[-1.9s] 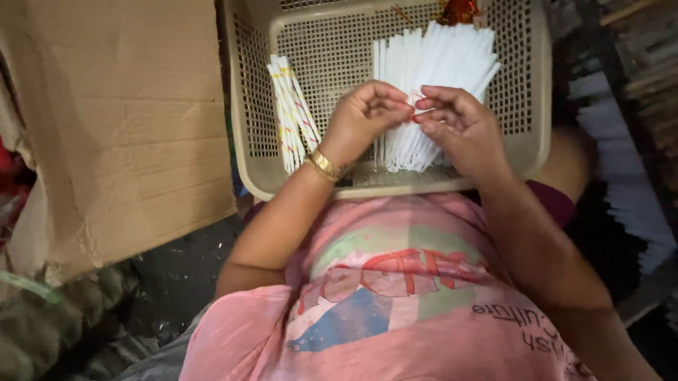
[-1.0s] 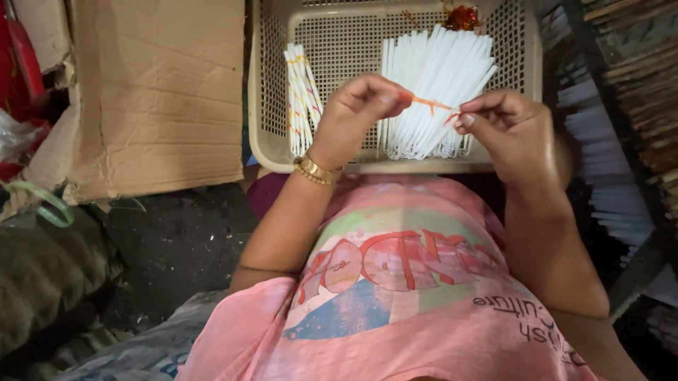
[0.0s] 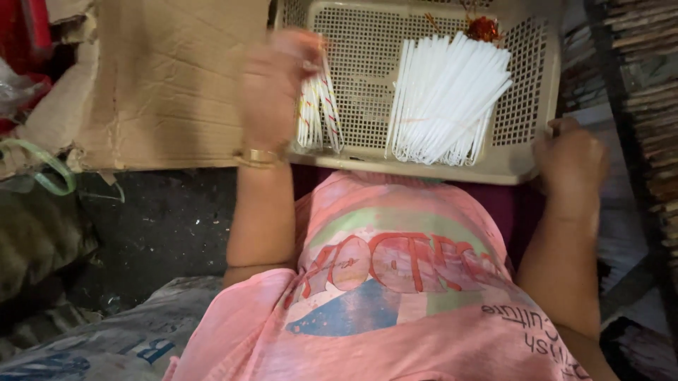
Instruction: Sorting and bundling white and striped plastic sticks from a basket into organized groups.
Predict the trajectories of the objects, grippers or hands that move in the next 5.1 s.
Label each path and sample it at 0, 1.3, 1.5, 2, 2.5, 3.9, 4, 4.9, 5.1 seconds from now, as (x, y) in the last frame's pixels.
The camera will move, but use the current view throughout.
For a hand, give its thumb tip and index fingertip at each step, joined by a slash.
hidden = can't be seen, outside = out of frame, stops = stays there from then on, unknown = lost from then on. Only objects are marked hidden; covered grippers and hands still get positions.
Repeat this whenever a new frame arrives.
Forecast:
red-orange foil strip: hidden (451, 111) (431, 124) (451, 135) (489, 122) hidden hidden hidden hidden
white tapered stick: hidden hidden hidden hidden hidden (454, 134) (457, 133) (457, 149) (457, 148)
left hand: (298, 48)/(315, 55) (374, 108)/(378, 104) (398, 126)/(403, 124) (440, 140)/(447, 137) (401, 101)/(393, 90) (479, 120)/(494, 81) (481, 120)/(493, 87) (482, 130)/(496, 104) (482, 130)/(502, 104)
right hand: (537, 138)/(552, 124) (585, 109)/(578, 115) (539, 134)/(553, 118) (455, 124)/(439, 129) (502, 115)/(493, 120) (493, 99)/(508, 103) (494, 101)/(508, 104) (489, 119)/(501, 120) (491, 121)/(506, 126)

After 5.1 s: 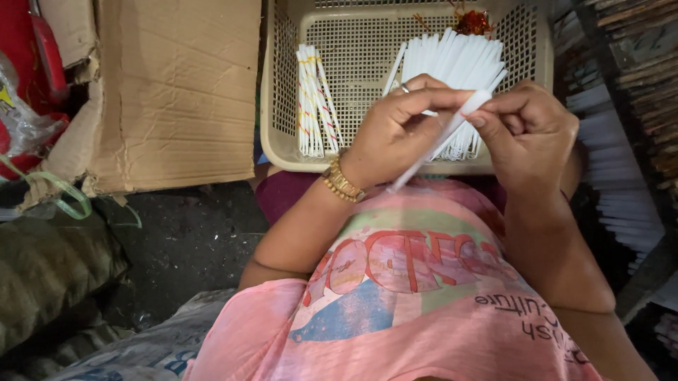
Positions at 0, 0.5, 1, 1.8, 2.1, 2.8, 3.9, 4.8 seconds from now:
red-orange foil strip: hidden (465, 96) (466, 95) (376, 73) (385, 83) (377, 147) (381, 96) (416, 116)
white tapered stick: (436, 142) (428, 137) (430, 137) (391, 115) (397, 109) (427, 151) (416, 130) (372, 119)
left hand: (456, 121)/(472, 94) (458, 115)/(470, 78) (451, 114)/(464, 80) (369, 30)/(389, 4) (322, 28)/(381, 2) (104, 111)/(116, 92) (357, 103)/(364, 109) (400, 119)/(395, 77)
right hand: (467, 112)/(484, 115) (479, 101)/(480, 106) (475, 96)/(479, 102) (403, 136)/(404, 141) (412, 125)/(415, 129) (457, 144)/(458, 144) (438, 130)/(439, 133) (427, 123)/(430, 127)

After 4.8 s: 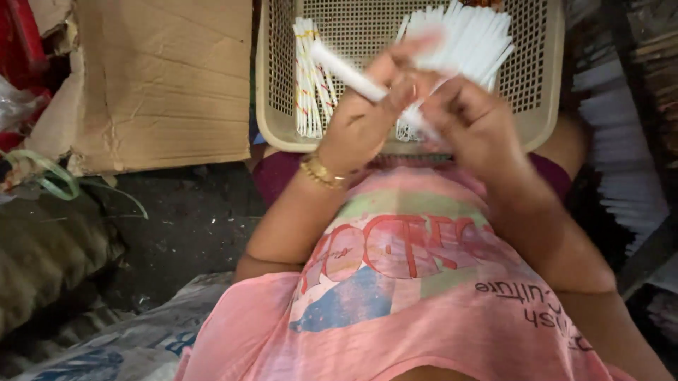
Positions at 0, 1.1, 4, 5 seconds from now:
red-orange foil strip: (424, 90) (416, 121) hidden hidden
white tapered stick: (376, 93) (372, 98) (107, 221) (365, 80)
left hand: (408, 91)/(402, 45) (417, 98)/(439, 101) (142, 198)/(145, 185) (396, 64)/(401, 60)
right hand: (435, 99)/(438, 102) (472, 104)/(456, 52) (427, 1)/(437, 1) (429, 81)/(441, 60)

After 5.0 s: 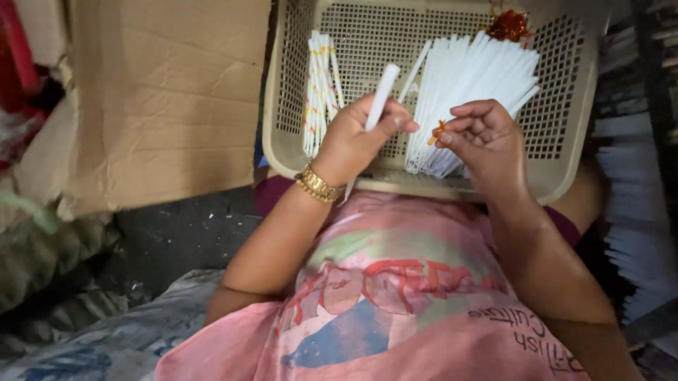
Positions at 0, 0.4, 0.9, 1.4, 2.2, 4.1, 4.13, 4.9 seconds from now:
white tapered stick: (370, 129) (390, 177) (351, 174) (375, 175) (358, 169) (338, 173) (349, 180) (317, 166)
gold foil strip: (438, 132) (441, 167) (433, 172) (421, 165) (478, 175) hidden hidden (447, 163)
left hand: (406, 116)/(411, 113) (429, 193)/(428, 178) (389, 161)/(394, 157) (411, 183)/(409, 181) (406, 186)/(413, 161) (372, 179)/(374, 175) (387, 187)/(388, 186) (349, 181)/(354, 177)
right hand: (440, 131)/(456, 109) (439, 176)/(454, 150) (467, 181)/(469, 159) (434, 179)/(433, 155) (495, 176)/(498, 174) unknown

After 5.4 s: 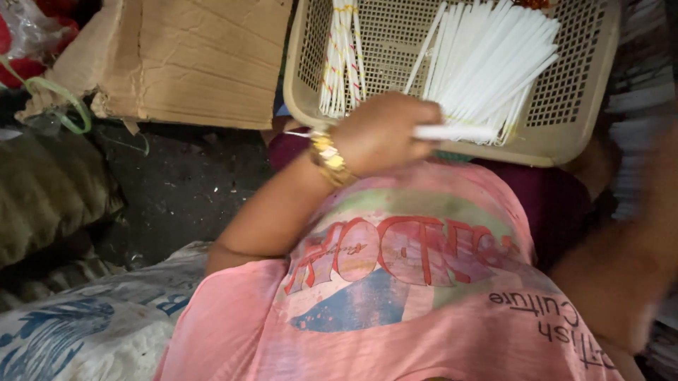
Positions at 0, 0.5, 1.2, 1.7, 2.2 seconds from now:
white tapered stick: (408, 132) (386, 117) (418, 114) (445, 129) (432, 141)
gold foil strip: (477, 124) (442, 134) (471, 118) (479, 130) (470, 128)
left hand: (433, 148)/(435, 134) (415, 130)/(415, 129) (449, 112)/(462, 73) (467, 126)/(478, 99) (463, 121)/(474, 113)
right hand: (556, 118)/(531, 105) (434, 136)/(433, 131) (484, 118)/(486, 122) (485, 111)/(496, 114) (471, 126)/(482, 124)

